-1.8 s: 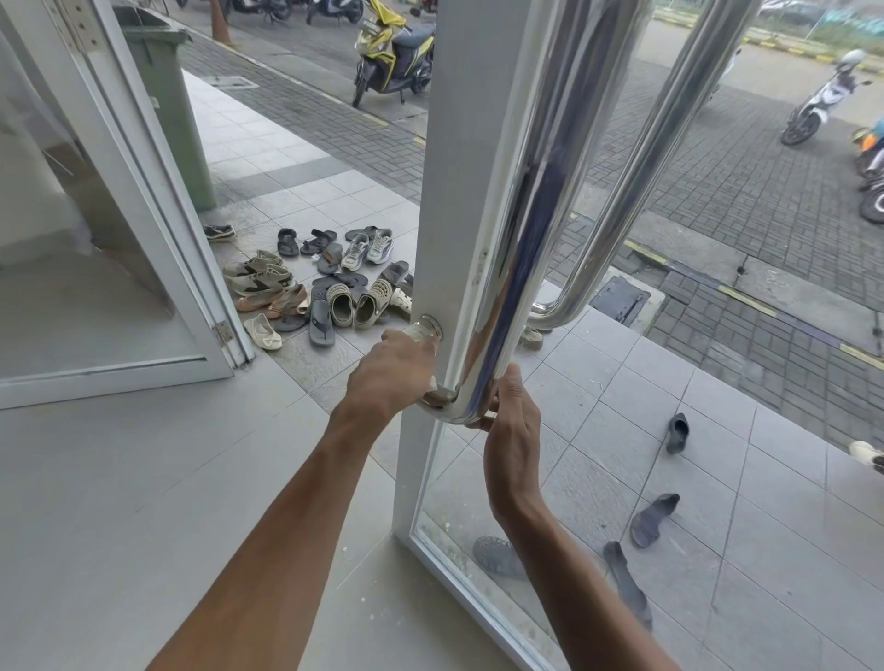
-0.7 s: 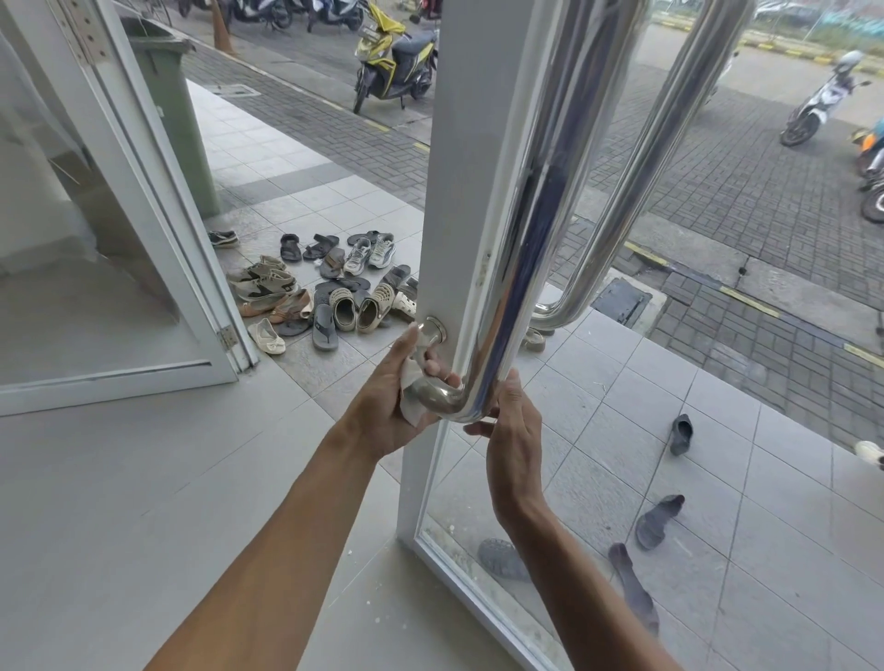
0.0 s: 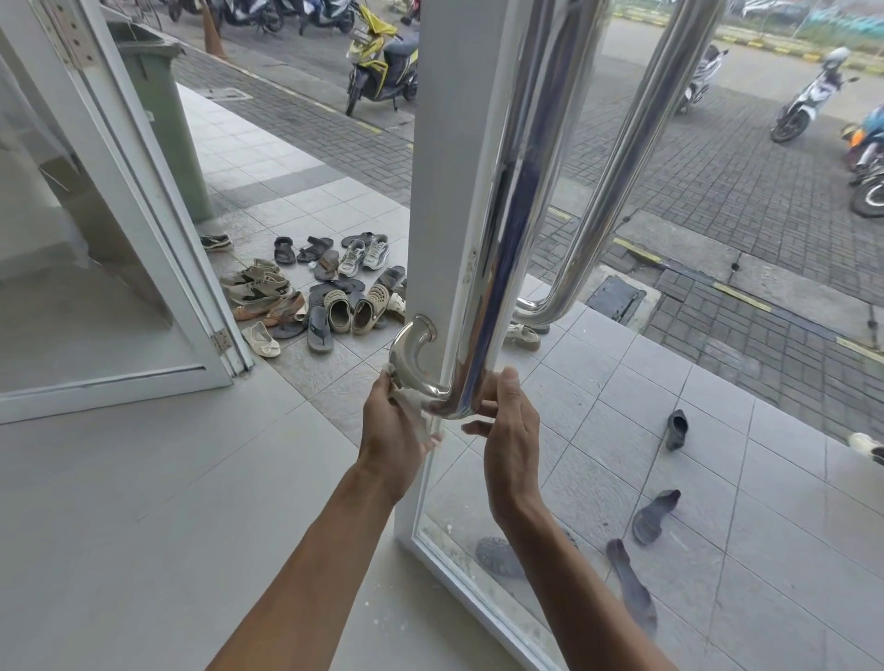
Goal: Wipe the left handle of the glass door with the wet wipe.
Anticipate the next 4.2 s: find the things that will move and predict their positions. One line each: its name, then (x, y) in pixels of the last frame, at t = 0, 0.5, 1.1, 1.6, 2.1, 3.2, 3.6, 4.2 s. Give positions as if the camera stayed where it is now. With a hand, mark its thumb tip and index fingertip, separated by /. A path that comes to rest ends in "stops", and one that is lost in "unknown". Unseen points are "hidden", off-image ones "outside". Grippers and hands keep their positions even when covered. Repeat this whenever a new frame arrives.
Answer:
white wet wipe: (414, 408) (429, 373) (429, 370) (421, 356) (415, 328) (427, 411) (414, 396) (422, 383)
left hand: (388, 370)/(438, 371) (379, 348)/(438, 351) (395, 356)/(428, 367) (402, 322)/(404, 319) (426, 338)/(421, 346) (382, 354)/(443, 372) (412, 341)/(441, 360) (406, 339)/(432, 354)
right hand: (512, 368)/(459, 384) (512, 378)/(461, 396) (527, 382)/(475, 397) (511, 369)/(461, 387) (516, 361)/(465, 380) (420, 389)/(411, 383) (412, 361)/(407, 364) (445, 360)/(411, 357)

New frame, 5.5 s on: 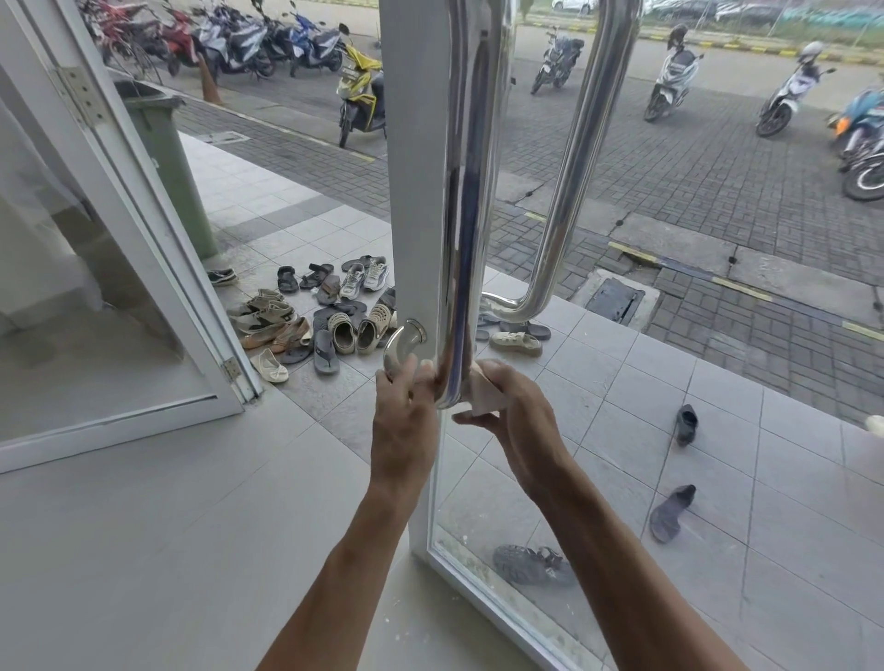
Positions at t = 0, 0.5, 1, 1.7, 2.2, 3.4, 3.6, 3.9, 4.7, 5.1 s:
white wet wipe: (483, 393) (455, 395) (457, 309) (503, 86) (494, 25) (503, 138) (505, 154) (514, 110) (464, 104) (491, 35)
left hand: (426, 359)/(424, 351) (430, 354)/(465, 357) (418, 313)/(464, 306) (440, 128)/(483, 82) (426, 74)/(465, 7) (426, 126)/(472, 128) (476, 101)/(481, 82) (495, 87)/(505, 96) (433, 57)/(479, 78) outside/(505, 53)
right hand: (488, 371)/(452, 377) (444, 406)/(444, 381) (445, 322)/(452, 293) (499, 143)/(545, 60) (481, 122)/(508, 41) (519, 92)/(466, 158) (513, 113)/(482, 137) (513, 99)/(501, 121) (527, 109)/(521, 88) (543, 96)/(535, 74)

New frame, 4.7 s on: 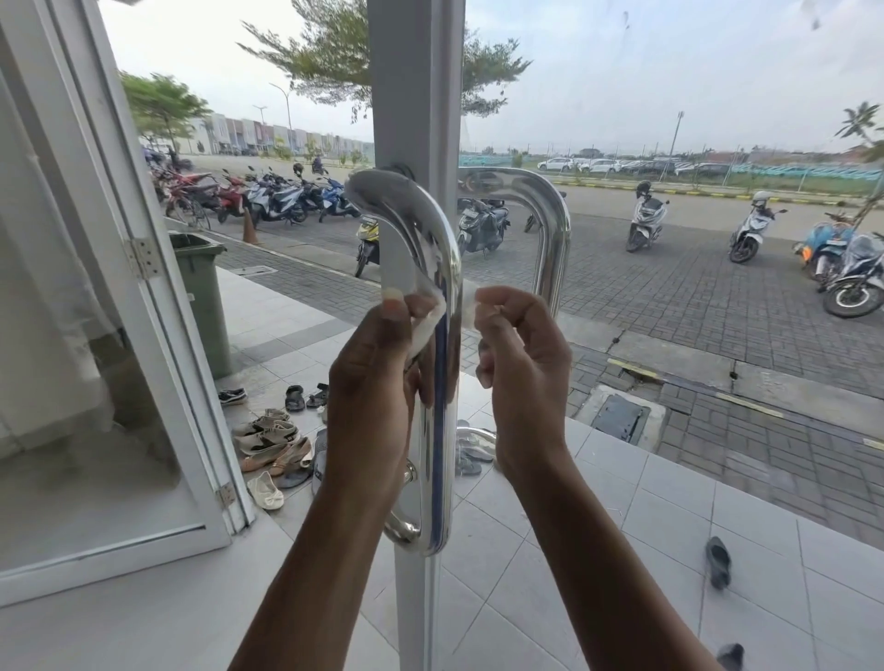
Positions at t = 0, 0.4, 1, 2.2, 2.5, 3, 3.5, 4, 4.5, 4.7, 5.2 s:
white wet wipe: (431, 318) (449, 275) (465, 305) (412, 192) (429, 247) (427, 250) (424, 236) (358, 208) (355, 171) (368, 172) (350, 202)
left hand: (404, 300)/(439, 307) (433, 264)/(460, 283) (408, 235)/(490, 294) (334, 219)/(402, 214) (332, 225)/(390, 219) (346, 229)/(401, 230) (336, 232)/(385, 224) (317, 219)/(347, 204) stops
right hand: (482, 313)/(474, 303) (491, 308)/(483, 295) (496, 312)/(487, 298) (422, 231)/(420, 218) (442, 228)/(445, 219) (440, 257)/(449, 237) (438, 259)/(452, 230) (375, 187)/(363, 164) (366, 152)/(361, 199) (383, 154)/(368, 191) (377, 202)/(346, 169)

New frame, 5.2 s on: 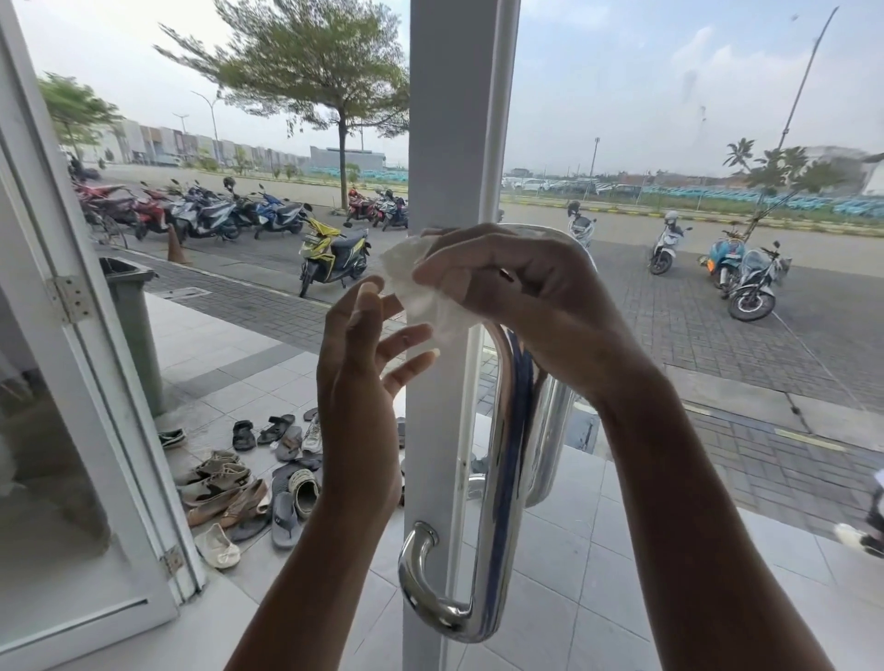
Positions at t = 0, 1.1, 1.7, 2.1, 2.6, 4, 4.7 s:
white wet wipe: (421, 286) (422, 305) (409, 238) (404, 278) (442, 263) (455, 227) (450, 311)
left hand: (370, 301)/(389, 277) (377, 279)/(385, 245) (398, 242)/(443, 252) (412, 238)/(479, 253) (404, 243)/(482, 250) (450, 225)/(491, 238) (401, 257)/(463, 279)
right hand: (449, 284)/(421, 253) (419, 276)/(384, 250) (442, 252)/(435, 215) (470, 222)/(478, 197) (491, 220)/(511, 197) (534, 270)/(520, 249) (418, 243)/(425, 241)

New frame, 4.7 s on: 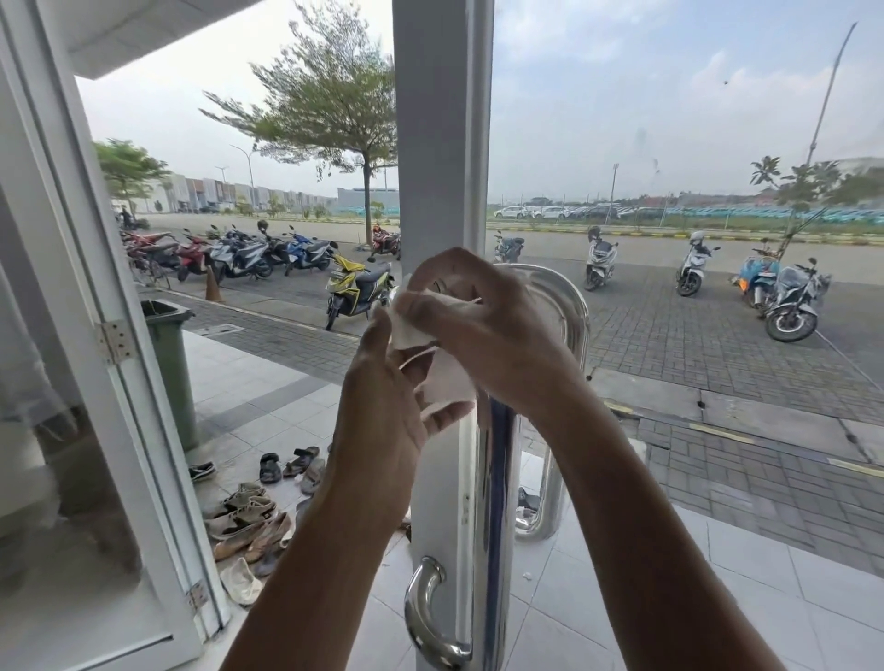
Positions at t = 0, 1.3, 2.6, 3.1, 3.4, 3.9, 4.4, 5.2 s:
white wet wipe: (431, 353) (419, 319) (380, 315) (389, 316) (385, 293) (374, 319) (393, 332) (438, 347)
left hand: (389, 304)/(449, 321) (427, 345)/(460, 350) (368, 344)/(381, 344) (381, 352)/(388, 354) (379, 349)/(386, 352) (395, 348)/(407, 354) (365, 342)/(404, 337) (412, 366)/(433, 345)
right hand: (400, 294)/(407, 291) (463, 275)/(457, 340) (367, 308)/(375, 259) (388, 250)/(379, 271) (386, 225)/(404, 288) (400, 294)/(382, 305) (383, 297)/(383, 306) (402, 344)/(410, 337)

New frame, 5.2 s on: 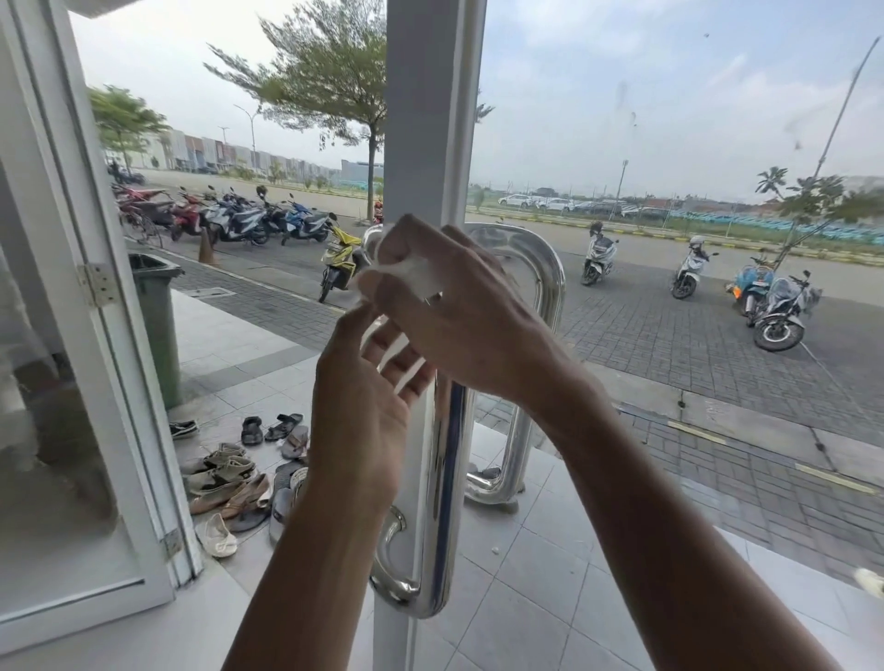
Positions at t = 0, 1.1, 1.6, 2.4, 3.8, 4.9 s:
white wet wipe: (405, 279) (430, 292) (429, 284) (429, 291) (442, 422) (429, 568)
left hand: (379, 301)/(403, 284) (391, 335)/(404, 315) (431, 326)/(423, 327) (442, 327)/(438, 338) (376, 416)/(411, 426) (393, 545)/(406, 549)
right hand: (368, 272)/(378, 268) (418, 318)/(457, 271) (410, 322)/(418, 341) (423, 288)/(415, 289) (401, 424)/(408, 440) (391, 565)/(394, 581)

